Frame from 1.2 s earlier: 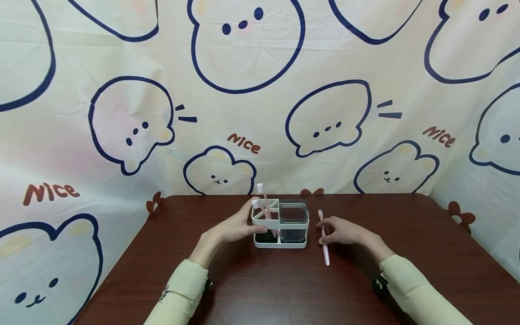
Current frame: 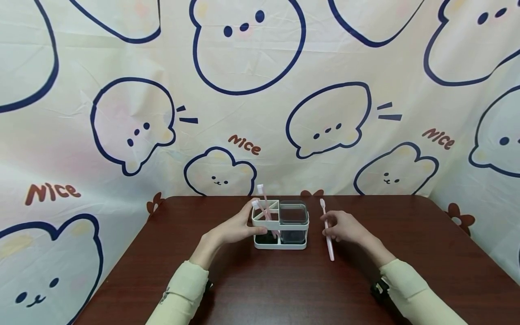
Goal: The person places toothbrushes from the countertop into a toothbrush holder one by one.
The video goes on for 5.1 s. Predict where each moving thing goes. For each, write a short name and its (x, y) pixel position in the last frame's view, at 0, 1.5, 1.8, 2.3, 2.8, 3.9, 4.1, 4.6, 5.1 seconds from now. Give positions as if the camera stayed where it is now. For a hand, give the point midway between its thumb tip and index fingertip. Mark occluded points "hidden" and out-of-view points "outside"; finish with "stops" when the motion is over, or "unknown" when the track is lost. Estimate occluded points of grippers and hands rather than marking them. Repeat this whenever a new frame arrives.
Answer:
pink toothbrush: (327, 230) (322, 200) (318, 194) (308, 188) (292, 185) (278, 186) (277, 190) (275, 203) (277, 208)
right hand: (317, 226) (313, 198) (309, 193) (298, 188) (284, 186) (269, 187) (268, 191) (268, 201) (270, 207)

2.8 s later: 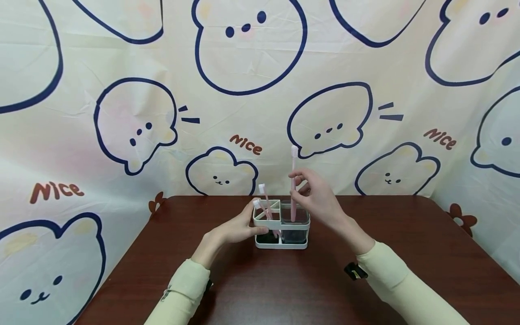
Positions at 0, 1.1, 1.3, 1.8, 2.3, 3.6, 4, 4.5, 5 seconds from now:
pink toothbrush: (293, 184) (279, 186) (278, 190) (276, 202) (278, 207) (278, 214) stops
right hand: (285, 185) (270, 186) (269, 190) (269, 201) (271, 207) (271, 219) (271, 222) (273, 224) (281, 222)

